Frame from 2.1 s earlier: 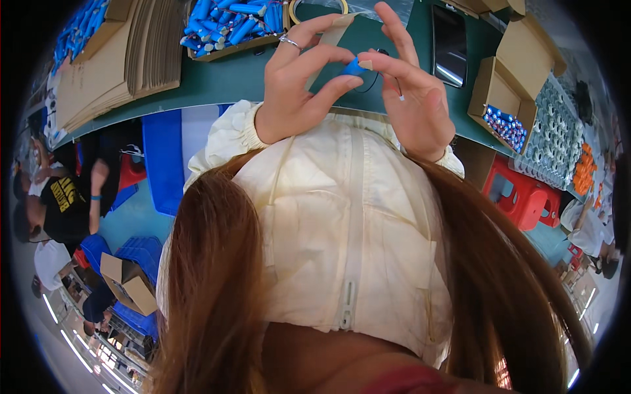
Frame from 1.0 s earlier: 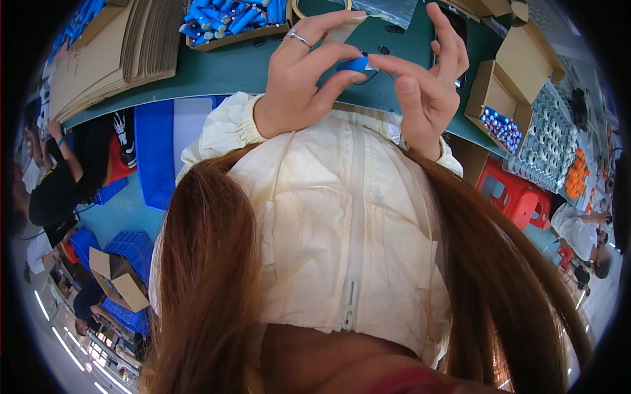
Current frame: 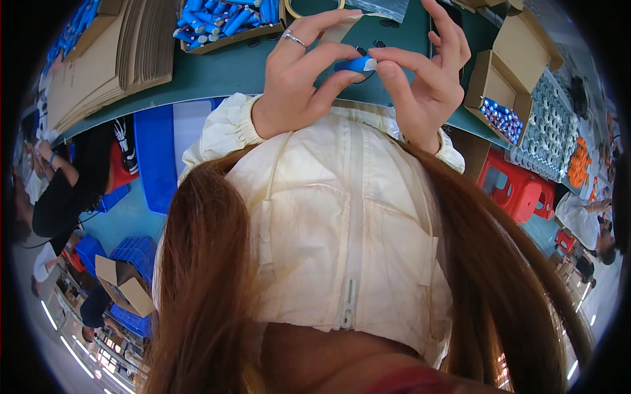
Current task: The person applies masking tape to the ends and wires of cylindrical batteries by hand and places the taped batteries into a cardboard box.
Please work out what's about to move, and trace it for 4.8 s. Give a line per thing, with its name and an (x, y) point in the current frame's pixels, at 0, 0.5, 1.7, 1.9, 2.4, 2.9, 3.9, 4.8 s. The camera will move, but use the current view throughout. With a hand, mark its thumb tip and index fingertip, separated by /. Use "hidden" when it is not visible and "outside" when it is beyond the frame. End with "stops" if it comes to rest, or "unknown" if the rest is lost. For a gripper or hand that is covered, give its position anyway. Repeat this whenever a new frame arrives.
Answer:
blue cylindrical battery with wires: (354, 65) (352, 64) (348, 60) (347, 62) (357, 62) (328, 48) outside hidden
long masking tape strip: (337, 31) (334, 30) (328, 28) (329, 31) (335, 29) (304, 22) hidden (309, 41)
left hand: (357, 71)/(352, 51) (353, 69)/(348, 50) (349, 64)/(342, 44) (353, 64)/(345, 45) (355, 68)/(351, 52) (323, 56)/(320, 40) (202, 1)/outside (293, 39)/outside
right hand: (375, 64)/(378, 48) (376, 64)/(384, 53) (370, 55)/(383, 50) (371, 54)/(375, 42) (380, 56)/(378, 42) (334, 49)/(333, 34) (362, 53)/(365, 35) (356, 42)/(352, 21)

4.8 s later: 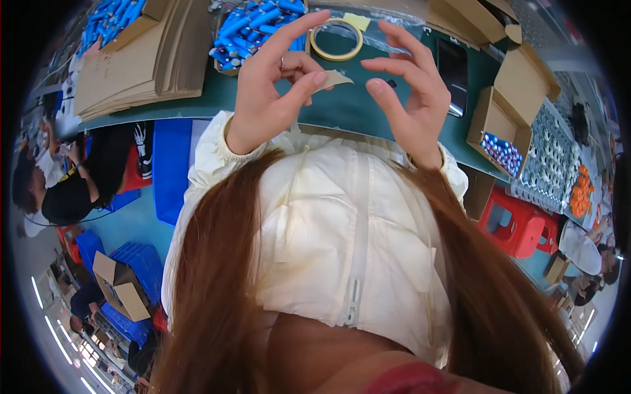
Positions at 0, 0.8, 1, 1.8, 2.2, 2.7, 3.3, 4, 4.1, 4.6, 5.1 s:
long masking tape strip: (331, 79) (338, 103) (338, 100) (363, 97) (363, 93) (364, 87) (382, 78) (370, 87) (368, 87) (357, 36) (335, 46)
blue cylindrical battery with wires: hidden hidden hidden hidden hidden hidden hidden (490, 139) (494, 139) (515, 143) (382, 103)
small masking tape piece: hidden hidden hidden hidden (371, 93) (466, 84) hidden hidden hidden hidden (447, 61)
left hand: (319, 76)/(320, 19) (346, 98)/(379, 66) (352, 97)/(373, 77) (352, 96)/(352, 98) (353, 98)/(355, 100) (348, 96)/(360, 88) (353, 106)/(352, 59) (347, 105)/(346, 51) (346, 102)/(344, 49) (350, 91)/(312, 22) (373, 116)/(312, 26)
right hand: (369, 82)/(367, 64) (372, 95)/(369, 92) (372, 94)/(371, 88) (370, 92)/(372, 87) (374, 87)/(373, 86) (483, 102)/(473, 83) (503, 145)/(527, 126) (500, 145)/(515, 121) (505, 146)/(522, 124) (526, 155)/(556, 154) (410, 106)/(450, 67)

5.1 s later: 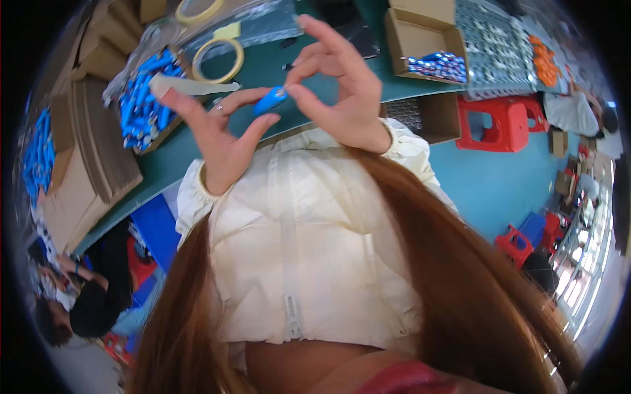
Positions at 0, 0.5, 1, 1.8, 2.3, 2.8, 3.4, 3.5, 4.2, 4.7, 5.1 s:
long masking tape strip: (192, 87) (166, 114) (157, 92) (191, 101) (198, 104) (196, 95) (203, 102) (202, 99) (205, 99) (208, 103) (213, 108)
small masking tape piece: (298, 21) (278, 92) (269, 100) (271, 98) (274, 100) (271, 94) (278, 107) (276, 105) (276, 100) stops
left hand: (271, 117)/(161, 88) (261, 115)/(177, 84) (262, 113)/(153, 99) (255, 116)/(153, 110) (261, 119)/(166, 95) (260, 117)/(170, 90) (262, 123)/(159, 108) (260, 123)/(160, 107) (261, 123)/(164, 102) (263, 123)/(173, 92) (264, 125)/(177, 90)
right hand: (294, 87)/(302, 24) (343, 100)/(279, 87) (339, 89)/(271, 94) (280, 105)/(269, 89) (279, 105)/(272, 89) (277, 104)/(271, 84) (280, 120)/(275, 87) (272, 121)/(267, 93) (271, 118)/(267, 87) (265, 132)/(255, 107) (272, 109)/(266, 92)

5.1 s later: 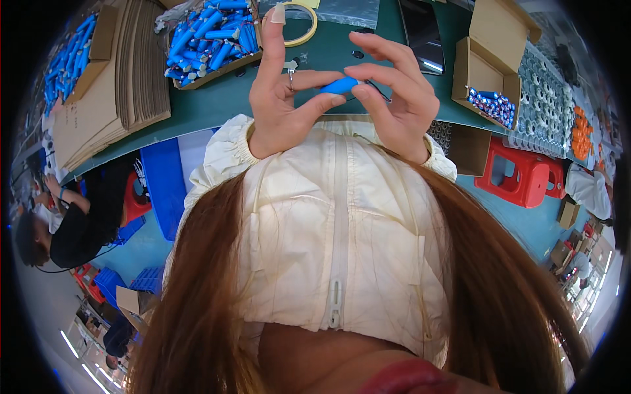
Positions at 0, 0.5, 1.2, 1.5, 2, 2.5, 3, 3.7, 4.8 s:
long masking tape strip: (287, 62) (285, 63) (248, 59) (247, 58) (206, 52) (183, 40) (168, 41) (219, 52) (217, 20)
blue cylindrical battery with wires: (340, 87) (340, 84) (326, 75) (324, 72) (225, 62) (170, 47) (155, 64) (189, 168) (147, 51)
small masking tape piece: (358, 79) (357, 79) (343, 63) hidden hidden hidden hidden hidden hidden
left hand: (333, 99)/(254, 31) (327, 102)/(252, 34) (323, 92)/(258, 22) (321, 91)/(261, 21) (231, 76)/(155, 55) (165, 48)/(120, 44) (135, 74)/(128, 34) (182, 175)/(152, 45) (156, 51)/(136, 17)
right hand: (351, 87)/(353, 68) (340, 92)/(347, 63) (340, 71)/(358, 50) (335, 72)/(339, 51) (317, 88)/(315, 75) (330, 83)/(335, 63) (327, 79)/(332, 57) (270, 106)/(253, 61) (293, 50)/(295, 62)

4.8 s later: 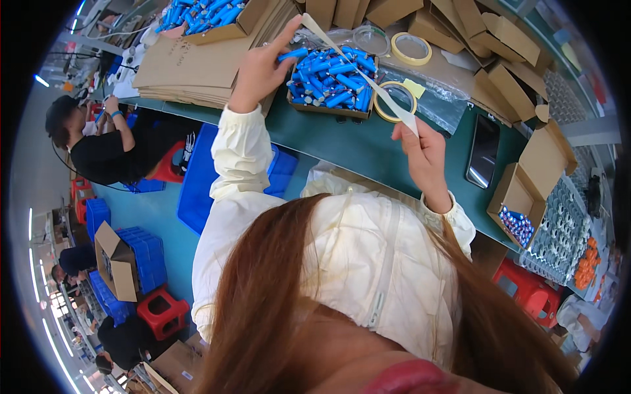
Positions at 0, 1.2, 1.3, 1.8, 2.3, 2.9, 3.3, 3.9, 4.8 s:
long masking tape strip: (361, 73) (369, 90) (382, 85) (377, 132) (367, 171) (402, 141) (430, 123) (433, 127) (418, 127)
left hand: (296, 60)/(304, 21) (319, 73)/(309, 34) (324, 77)/(320, 40) (356, 128)/(358, 102) (393, 162)/(394, 155) (444, 112)/(449, 108) (426, 119)/(438, 97) (427, 121)/(442, 102) (427, 122)/(430, 115)
right hand: (402, 129)/(397, 137) (392, 148)/(397, 150) (395, 159)/(404, 156) (438, 137)/(439, 135) (464, 132)/(454, 122) (456, 90)/(443, 90) (452, 104)/(443, 108) (437, 120)/(440, 125) (432, 124)/(433, 128)

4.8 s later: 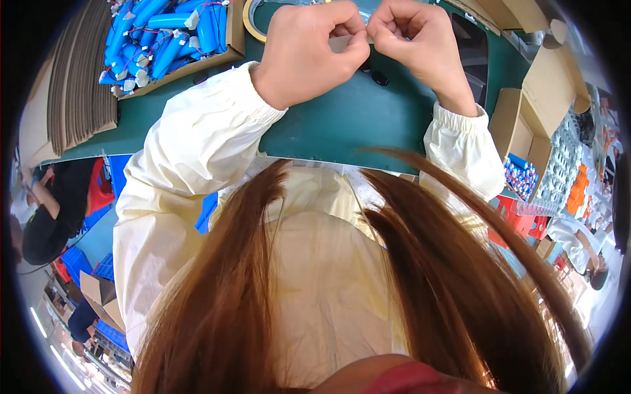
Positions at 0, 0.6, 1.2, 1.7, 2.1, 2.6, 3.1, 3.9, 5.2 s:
long masking tape strip: (341, 42) (342, 38) (345, 87) (393, 99) (397, 115) (393, 114) (390, 105) (369, 62) outside
blue cylindrical battery with wires: hidden hidden hidden hidden (519, 160) (519, 150) (561, 184) (395, 35) (392, 40)
small masking tape piece: hidden (407, 10) outside hidden hidden hidden hidden outside (410, 28)
left hand: (357, 31)/(363, 16) (363, 28)/(368, 25) (371, 38)/(396, 6) (370, 29)/outside (389, 65)/(411, 38) (389, 67)/(409, 42) (384, 57)/(400, 15) (381, 39)/outside (370, 59)/outside
right hand: (369, 33)/(374, 40) (410, 3)/(400, 8) outside (536, 156)/(558, 150) (527, 164)/(549, 147) (528, 148)/(539, 127) (565, 194)/(577, 196) (409, 26)/outside (479, 45)/(403, 29)

